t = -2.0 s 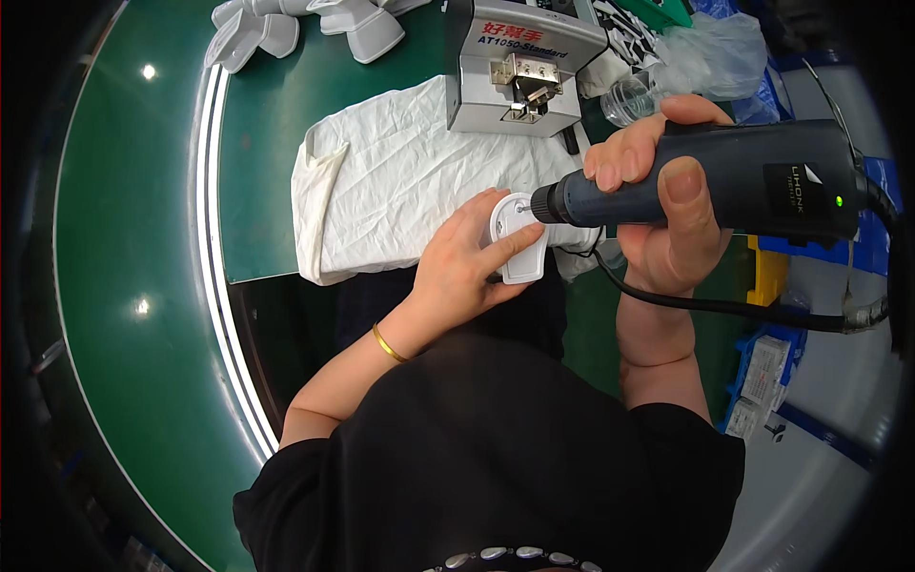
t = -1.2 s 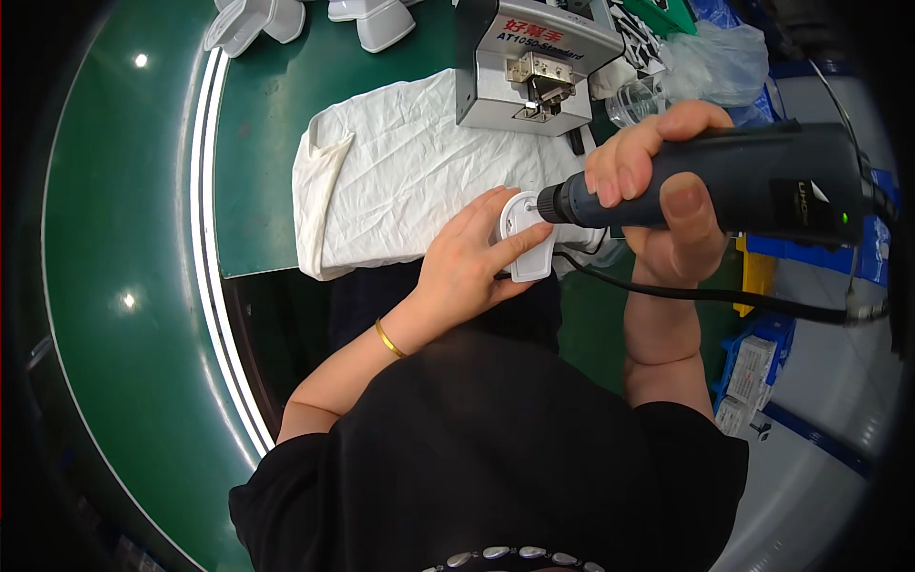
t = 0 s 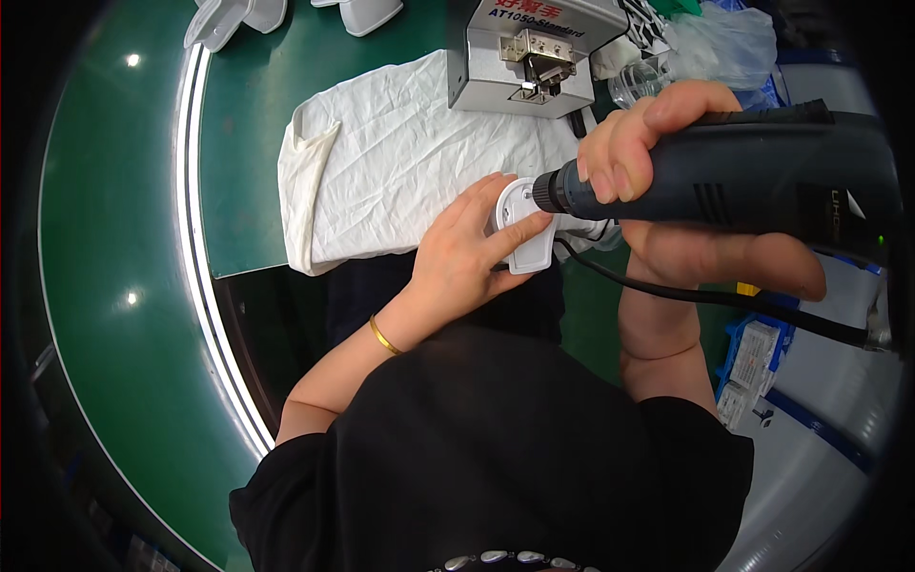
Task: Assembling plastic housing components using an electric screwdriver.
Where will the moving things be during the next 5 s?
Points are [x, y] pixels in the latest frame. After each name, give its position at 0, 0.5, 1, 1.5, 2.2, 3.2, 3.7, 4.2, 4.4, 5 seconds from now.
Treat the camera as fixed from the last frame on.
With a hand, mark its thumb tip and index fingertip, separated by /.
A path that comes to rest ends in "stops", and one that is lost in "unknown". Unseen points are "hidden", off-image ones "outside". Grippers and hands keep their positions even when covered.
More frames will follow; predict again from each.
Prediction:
black electric screwdriver: [722, 174] [747, 186] [750, 174] [710, 155] [696, 147] [695, 158] stops
white plastic housing: [523, 226] [533, 228] [565, 206] [504, 196] [93, 110] stops
white plastic housing: hidden hidden hidden hidden hidden hidden [488, 89] [430, 138] [420, 167] [493, 191]
small white battery cover: hidden hidden hidden hidden hidden hidden hidden [712, 96] [716, 98] [551, 175]
left hand: [522, 263]/[549, 218] [522, 265]/[547, 218] [519, 260]/[544, 211] [388, 215]/[399, 180] [111, 176]/[71, 209] unknown
right hand: [800, 335]/[656, 79] [811, 318]/[713, 82] [814, 210]/[757, 135] [705, 125]/[701, 129] [708, 134]/[692, 138] [723, 165]/[724, 164] [648, 100]/[659, 92] [715, 102]/[717, 93] [721, 119]/[725, 101] [584, 163]/[579, 124]

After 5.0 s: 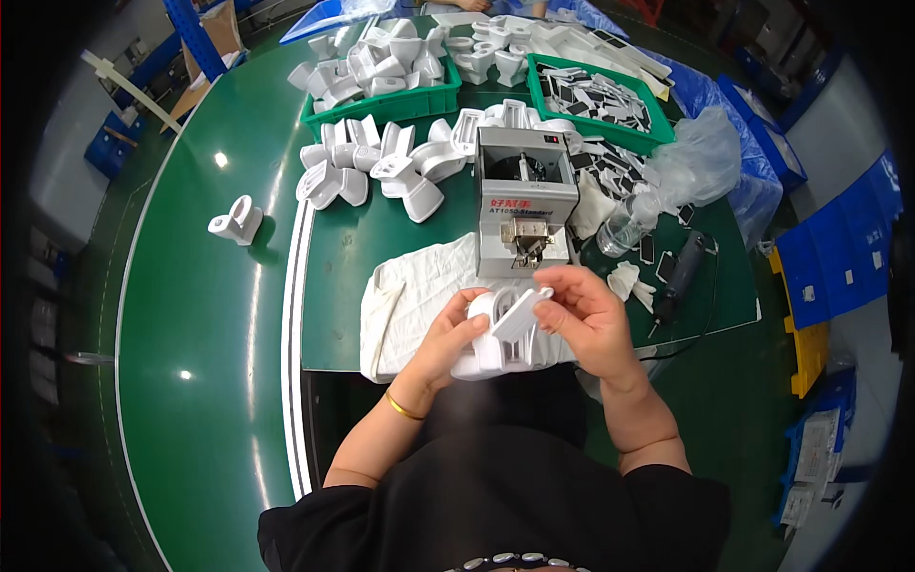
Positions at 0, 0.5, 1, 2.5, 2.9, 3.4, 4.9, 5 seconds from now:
black electric screwdriver: [681, 276] [681, 276] [681, 276] [681, 281] [701, 278] [618, 146] [584, 296] [581, 293]
white plastic housing: [500, 332] [503, 327] [503, 328] [513, 341] [511, 350] [513, 356] stops
small white battery cover: [520, 315] [514, 326] [513, 334] [513, 345] [513, 356] [514, 362] stops
left hand: [480, 311]/[490, 292] [480, 297]/[504, 291] [481, 310]/[501, 283] [521, 381]/[500, 292] [521, 386]/[527, 334] [517, 390]/[527, 346] stops
right hand: [541, 304]/[535, 280] [528, 315]/[521, 290] [526, 324]/[518, 298] [684, 257]/[712, 253] [706, 257]/[694, 248] [584, 157]/[608, 113] [530, 312]/[543, 250] [529, 309]/[540, 250]

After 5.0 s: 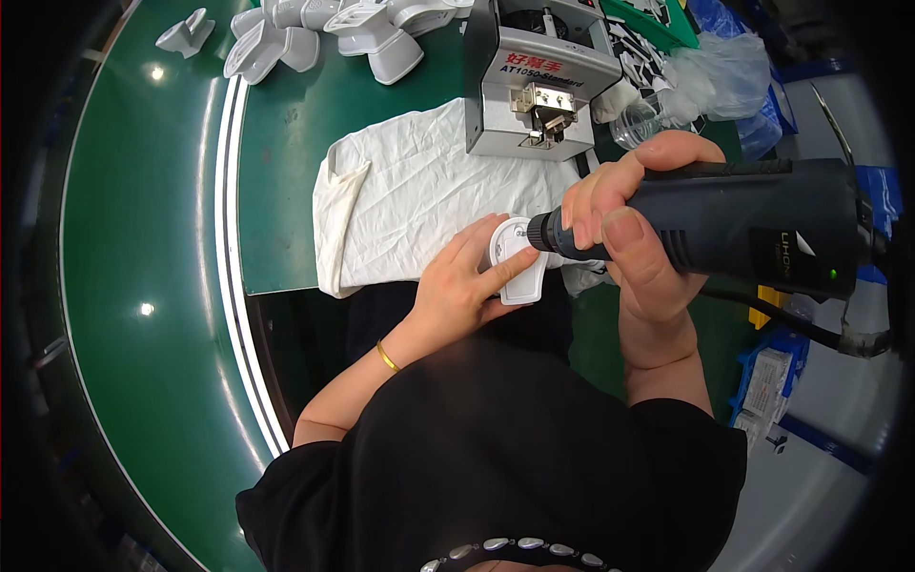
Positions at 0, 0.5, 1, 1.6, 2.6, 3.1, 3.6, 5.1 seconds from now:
black electric screwdriver: [703, 222] [690, 209] [690, 196] [702, 178] [709, 145] stops
white plastic housing: [518, 260] [519, 261] [518, 259] [495, 254] [159, 152] stops
white plastic housing: [270, 50] [270, 50] [270, 50] [270, 50] [270, 50] [274, 60] [456, 174] [529, 235]
small white battery cover: hidden hidden hidden [674, 170] [674, 170] [674, 170] [671, 157] [553, 256]
left hand: [516, 295]/[538, 252] [515, 297]/[540, 251] [515, 299]/[539, 250] [467, 286]/[498, 268] [228, 89]/[159, 93] [296, 52]/[220, 46] [490, 231]/[415, 111] [540, 287]/[527, 169]
right hand: [594, 218]/[630, 136] [582, 206]/[616, 138] [575, 202]/[604, 135] [692, 153]/[699, 158] [713, 139]/[725, 132] [676, 146]/[688, 140] [662, 166]/[677, 146] [559, 245]/[560, 208]

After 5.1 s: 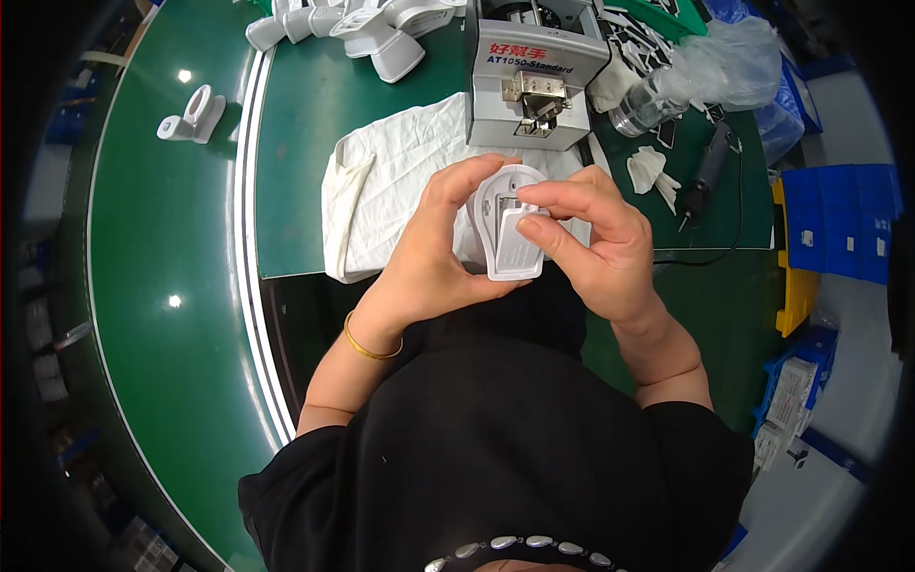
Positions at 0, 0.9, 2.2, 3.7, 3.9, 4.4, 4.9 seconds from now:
black electric screwdriver: [706, 172] [706, 172] [600, 31] [464, 235] [446, 235] [382, 232] [704, 178]
white plastic housing: [506, 222] [520, 227] [493, 251] [486, 249] stops
small white battery cover: [519, 240] [521, 235] [501, 252] [509, 256] [509, 257] [509, 255] hidden
left hand: [520, 271]/[496, 160] [527, 268]/[486, 147] [507, 284]/[521, 245] [513, 286]/[524, 241] [513, 285]/[524, 240] [513, 286]/[522, 241] [501, 285]/[531, 262]
right hand: [530, 230]/[526, 195] [534, 227]/[529, 162] [524, 57]/outside [526, 213]/[551, 134] [513, 211]/[535, 142] [513, 196]/[539, 129] [726, 119]/[727, 108]

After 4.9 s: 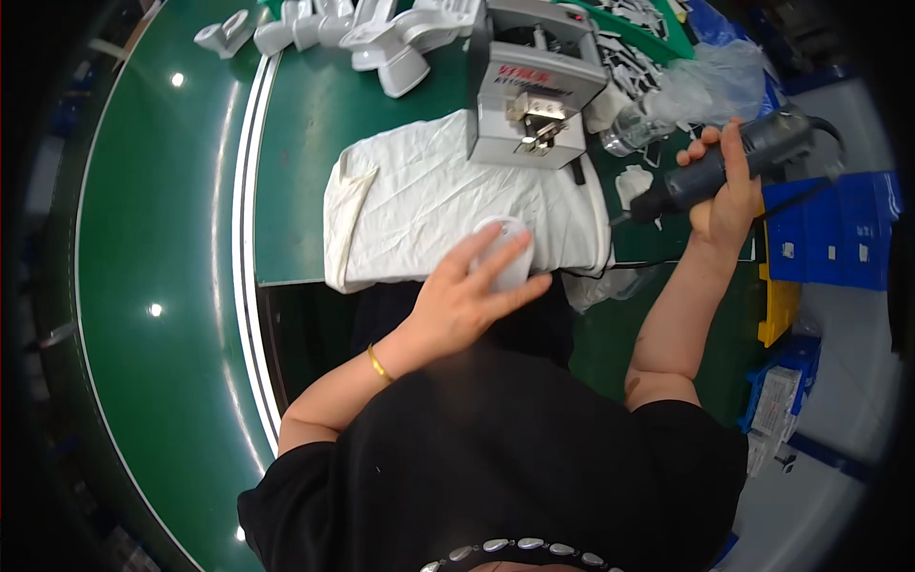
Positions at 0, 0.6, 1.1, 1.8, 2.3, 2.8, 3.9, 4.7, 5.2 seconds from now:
black electric screwdriver: [719, 167] [691, 184] [719, 163] [719, 163] [719, 163] [719, 163] [719, 163] [719, 163] [703, 189]
white plastic housing: [503, 253] [335, 155] [179, 116] stops
white plastic housing: [386, 54] [386, 54] [386, 54] [385, 56] [427, 68] [452, 163] [511, 217] [523, 229] [515, 249]
small white battery cover: hidden hidden hidden [642, 154] [664, 146] [691, 138] [511, 226] [520, 237] [515, 254]
left hand: [501, 300]/[534, 274] [320, 212]/[300, 176] [183, 178]/[133, 204] [383, 48]/[331, 41] [445, 127]/[353, 40] [490, 227]/[408, 104] [519, 267]/[485, 141] [531, 294]/[504, 169] [519, 298]/[498, 198]
right hand: [716, 131]/[716, 122] [683, 169]/[690, 167] [703, 166]/[720, 163] [643, 148]/[654, 146] [643, 146]/[652, 142] [691, 140]/[697, 120] [523, 204]/[518, 140] [634, 166]/[647, 130] [703, 174]/[692, 157]

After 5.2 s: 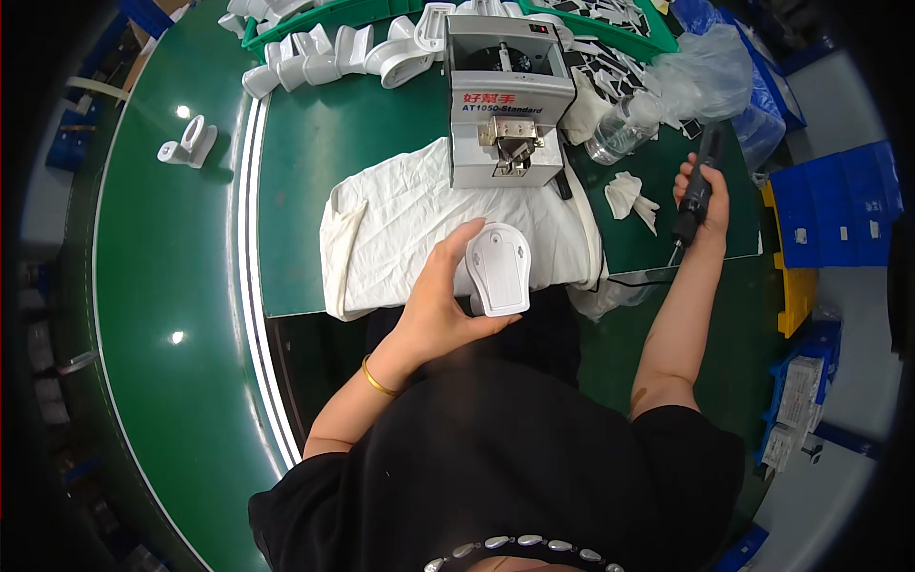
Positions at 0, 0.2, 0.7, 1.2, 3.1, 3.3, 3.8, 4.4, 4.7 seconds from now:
black electric screwdriver: [698, 186] [690, 138] [580, 53] [648, 149] [711, 164] [693, 181] [683, 179] [675, 178] [675, 178]
white plastic housing: [497, 269] [501, 274] [505, 281] [509, 278] [504, 274] [493, 270] [215, 194] [180, 219] [180, 219]
left hand: [509, 314]/[478, 220] [509, 318]/[500, 241] [504, 320]/[523, 274] [515, 315]/[524, 268] [486, 320]/[538, 305] [486, 303]/[517, 290] [232, 217]/[206, 217] [262, 113]/[235, 77] [275, 86]/[268, 51]
right hand: [697, 170]/[686, 154] [705, 142]/[703, 90] [512, 88]/[532, 54] [550, 155]/[576, 91] [693, 131]/[704, 123] [681, 154]/[690, 155] [686, 156]/[708, 154] [671, 135]/[685, 119] [680, 154]/[695, 139]

